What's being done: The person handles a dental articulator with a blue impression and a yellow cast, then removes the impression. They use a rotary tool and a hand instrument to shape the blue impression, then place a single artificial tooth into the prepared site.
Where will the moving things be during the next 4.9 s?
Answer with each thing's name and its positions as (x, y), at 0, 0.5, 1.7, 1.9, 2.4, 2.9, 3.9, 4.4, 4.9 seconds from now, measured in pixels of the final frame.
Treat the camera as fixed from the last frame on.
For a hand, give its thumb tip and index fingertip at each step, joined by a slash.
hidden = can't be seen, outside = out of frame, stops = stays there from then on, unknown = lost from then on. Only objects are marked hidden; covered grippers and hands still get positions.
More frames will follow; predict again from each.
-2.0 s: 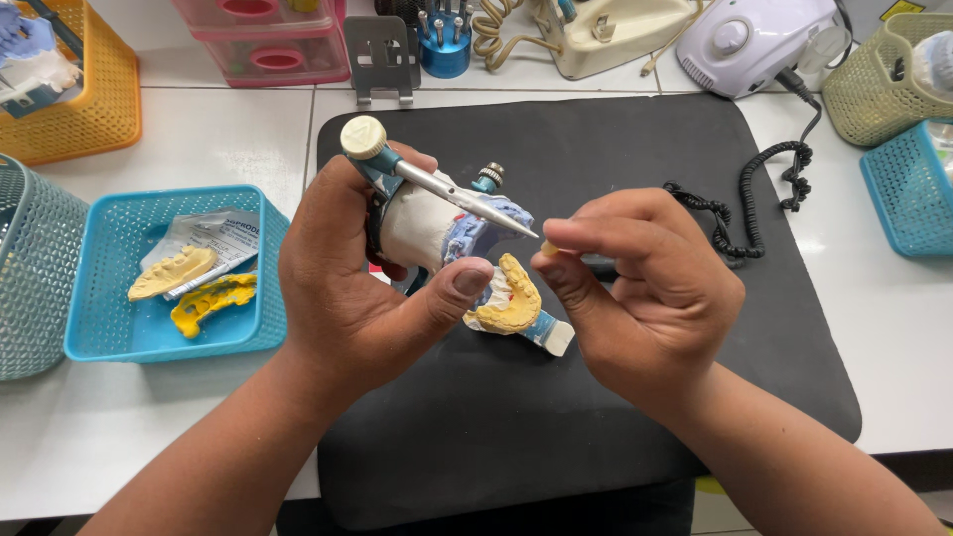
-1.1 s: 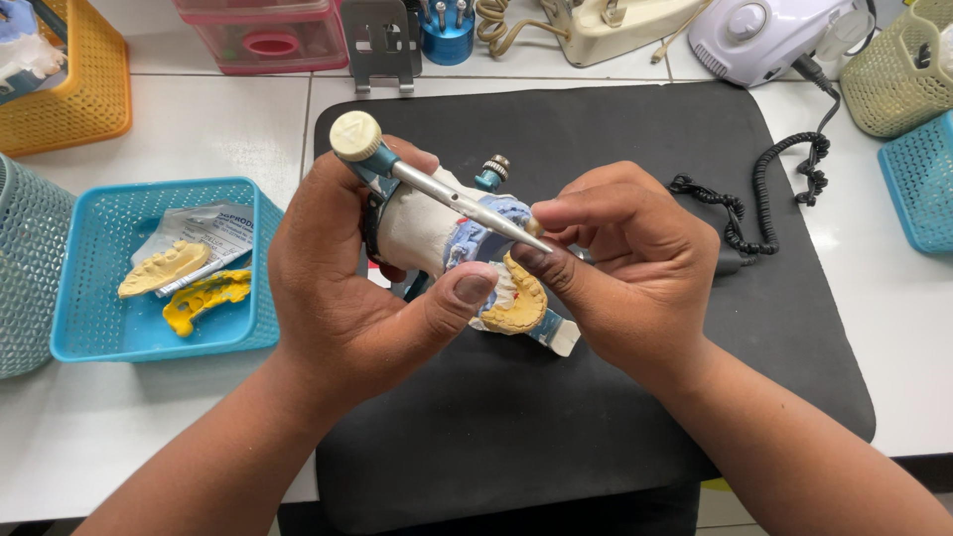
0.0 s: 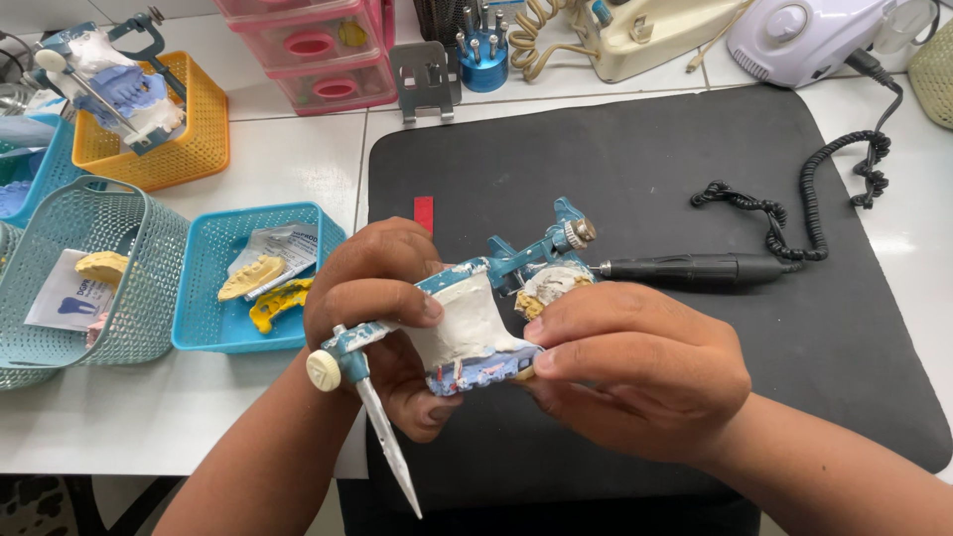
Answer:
teal dental articulator with yellow cast: (499, 271) (489, 271) (477, 249) (466, 248) (480, 250) (475, 267) (413, 303) (393, 313) (421, 288)
blue dental model on white plaster base: (474, 339) (466, 343) (477, 232) (463, 226) (472, 226) (475, 228) (443, 257) (443, 256) (468, 249)
small artificial tooth: (524, 374) (519, 373) (543, 240) (532, 226) (543, 228) (596, 222) hidden hidden hidden
left hand: (467, 400)/(428, 304) (468, 400)/(425, 312) (489, 280)/(440, 184) (473, 264)/(435, 167) (494, 283)/(445, 169) (435, 251)/(446, 172) (381, 230)/(431, 190) (370, 245)/(427, 202) (451, 328)/(442, 181)
right hand: (525, 375)/(548, 354) (509, 376)/(534, 359) (557, 258)/(557, 238) (545, 253)/(553, 225) (532, 239)/(559, 225) (602, 228)/(614, 225) (524, 257)/(517, 182) (427, 302)/(426, 221) (453, 298)/(469, 228)

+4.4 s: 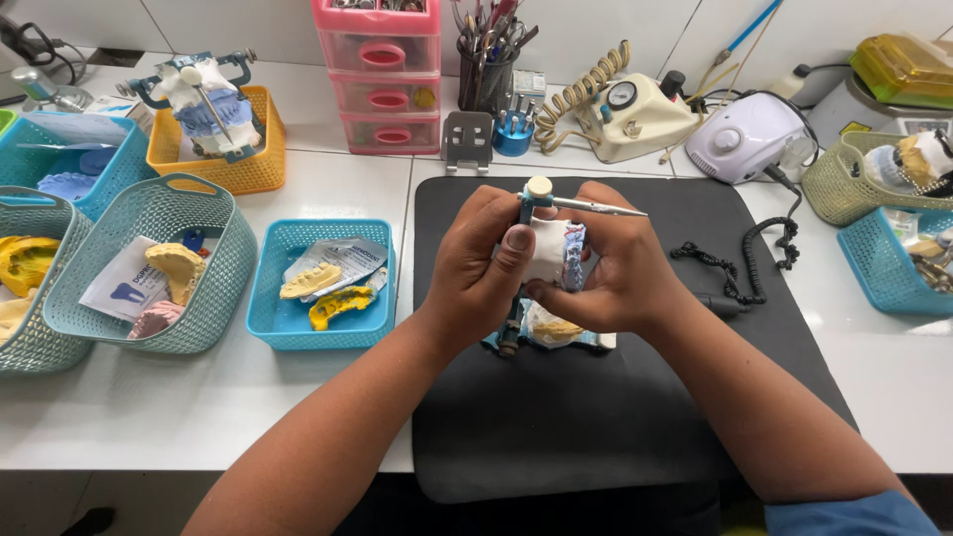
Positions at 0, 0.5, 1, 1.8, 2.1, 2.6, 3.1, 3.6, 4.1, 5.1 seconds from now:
teal dental articulator with yellow cast: (521, 290) (535, 274) (534, 285) (514, 298) (509, 294) (504, 285) (388, 106) (352, 153) (337, 160) (330, 159)
blue dental model on white plaster base: (557, 253) (570, 252) (574, 262) (660, 236) (703, 222) (733, 219) (756, 198) (719, 199) (682, 199) (527, 247)
left hand: (527, 233)/(549, 214) (562, 305)/(559, 202) (537, 306)/(559, 217) (530, 288)/(527, 228) (511, 277)/(514, 220) (536, 284)/(541, 229) (437, 55)/outside (418, 76)/(398, 51) (329, 92)/(281, 72) (509, 227)/(547, 247)
right hand: (528, 292)/(537, 231) (546, 291)/(564, 240) (559, 300)/(552, 237) (697, 264)/(623, 236) (754, 241)/(669, 246) (784, 233)/(694, 246) (802, 207)/(710, 218) (758, 210)/(678, 196) (707, 211)/(652, 197) (640, 231)/(623, 221)

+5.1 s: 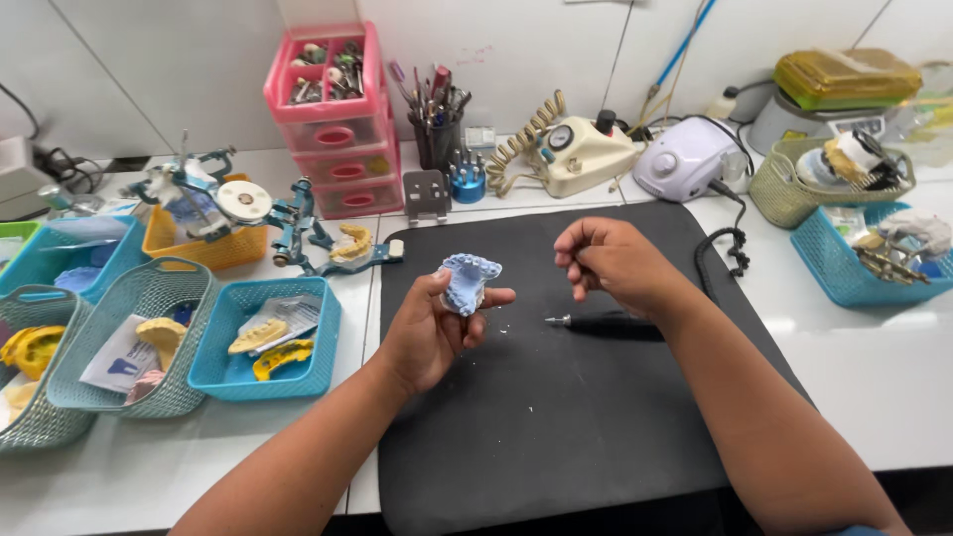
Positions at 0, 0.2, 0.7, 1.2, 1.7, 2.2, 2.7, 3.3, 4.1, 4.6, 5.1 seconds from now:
blue dental model on white plaster base: (466, 283) (484, 297) (493, 311) (516, 343) (513, 329) (512, 326) (513, 326) (510, 323) (511, 324) (508, 322) (497, 303)
left hand: (446, 268)/(486, 281) (461, 283)/(499, 288) (469, 297)/(505, 291) (499, 328)/(529, 324) (491, 312)/(518, 321) (489, 307)/(536, 328) (491, 309)/(541, 328) (488, 305)/(535, 327) (491, 306)/(534, 331) (488, 305)/(532, 327) (467, 279)/(502, 305)
right hand: (577, 256)/(560, 248) (579, 240)/(578, 234) (563, 261)/(564, 273) (535, 282)/(527, 270) (519, 286)/(514, 276) (452, 112)/(455, 108) (433, 100)/(433, 82) (392, 65)/(388, 54) (374, 63)/(375, 55) (367, 96)/(358, 68) outside/(434, 21)

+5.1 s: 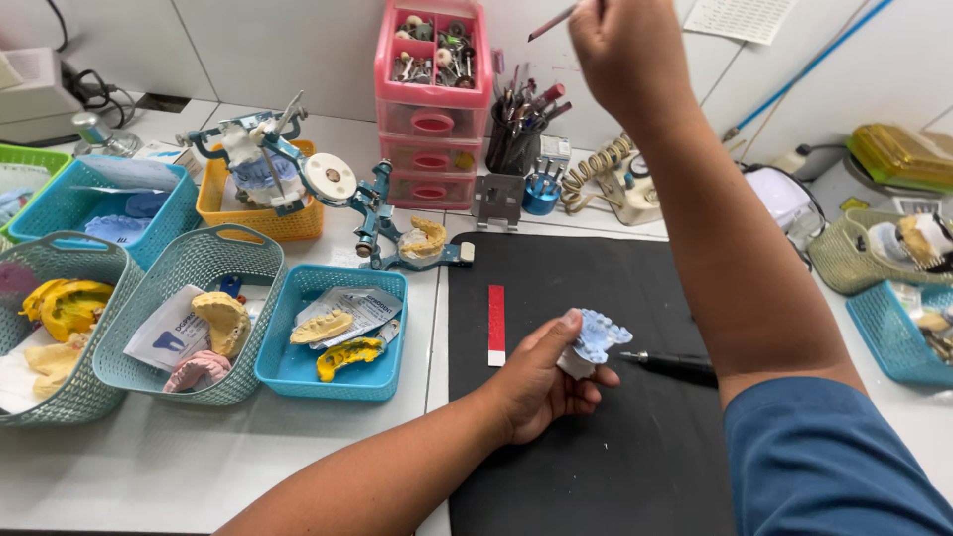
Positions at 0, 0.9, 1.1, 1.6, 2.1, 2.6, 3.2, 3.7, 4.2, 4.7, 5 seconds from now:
blue dental model on white plaster base: (594, 339) (576, 356) (572, 361) (575, 369) (574, 377) (577, 383) (571, 388) (579, 389) (579, 382) (584, 367) (584, 366)
metal carving knife: (557, 21) (699, 322) (668, 336) (656, 364) (632, 381) (609, 397) (604, 398) (618, 398) (630, 390) (617, 360) (611, 363)
left hand: (568, 309)/(595, 340) (565, 327)/(581, 331) (561, 333)/(577, 334) (564, 339)/(579, 343) (579, 353)/(582, 353) (584, 357)/(588, 365) (578, 365)/(582, 369) (574, 366)/(586, 368) (572, 355)/(580, 352) (595, 377)/(576, 340) (601, 385)/(574, 345)
right hand: (611, 4)/(607, 34) (703, 341)/(681, 365) (673, 352)/(646, 327) (651, 378)/(650, 355) (643, 405)/(624, 372) (637, 410)/(625, 390) (636, 402)/(615, 393) (638, 412)/(631, 391) (638, 402)/(636, 374) (630, 382)/(630, 357) (628, 386)/(625, 360)

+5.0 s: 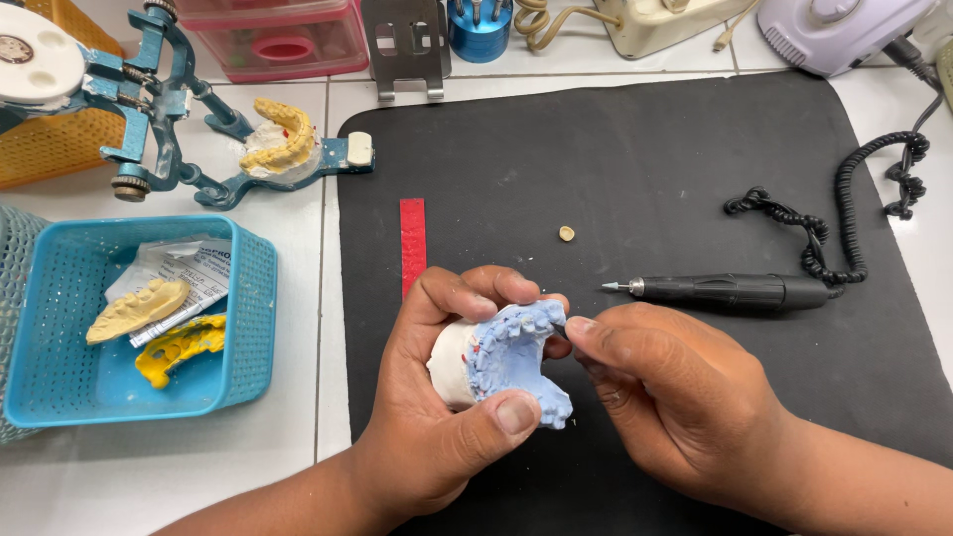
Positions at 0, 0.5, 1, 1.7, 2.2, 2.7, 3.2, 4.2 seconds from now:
blue dental model on white plaster base: (502, 360) (504, 372) (504, 373) (508, 365) (509, 380) (512, 391) (520, 412) (510, 418)
metal carving knife: (563, 331) hidden hidden (574, 360) (567, 392) (569, 407) (575, 433) (573, 433)
left hand: (524, 404)/(492, 314) (508, 403)/(496, 320) (499, 388)/(499, 318) (486, 303)/(510, 308) (494, 317)/(514, 326) (501, 327)/(515, 339) (507, 346)/(525, 358) (488, 352)/(515, 356)
right hand: (591, 363)/(582, 333) (579, 369)/(573, 340) (587, 372)/(574, 345) (610, 374)/(592, 356) (605, 389)/(582, 376) (592, 397)/(589, 398) (594, 432)/(602, 427) (570, 430)/(600, 428)

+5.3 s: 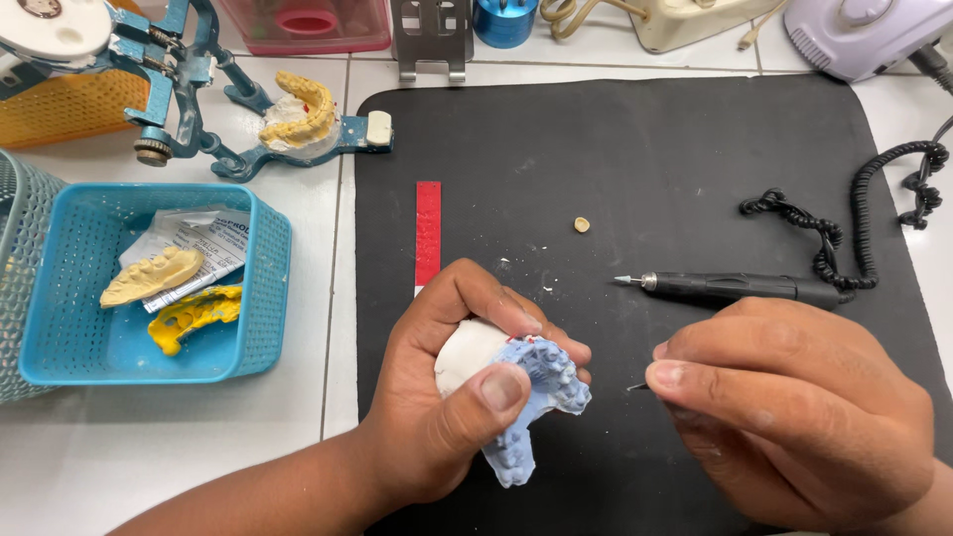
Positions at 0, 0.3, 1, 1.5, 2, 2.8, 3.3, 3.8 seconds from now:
blue dental model on white plaster base: (514, 390) (508, 376) (509, 369) (512, 372) (471, 291) (494, 288) (511, 327) (519, 305)
metal carving knife: (639, 387) (589, 371) (575, 354) (570, 362) (586, 346) (607, 324) stops
left hand: (516, 370)/(522, 330) (522, 374)/(512, 312) (526, 372)/(508, 312) (527, 368)/(514, 318) (449, 259)/(459, 242) (508, 257)/(504, 251) (537, 310)/(522, 295) (519, 268)/(519, 275)
right hand: (659, 387)/(659, 358) (636, 383)/(616, 356) (623, 378)/(605, 343) (621, 391)/(599, 358) (613, 336)/(588, 319) outside outside (912, 70)/(944, 43)

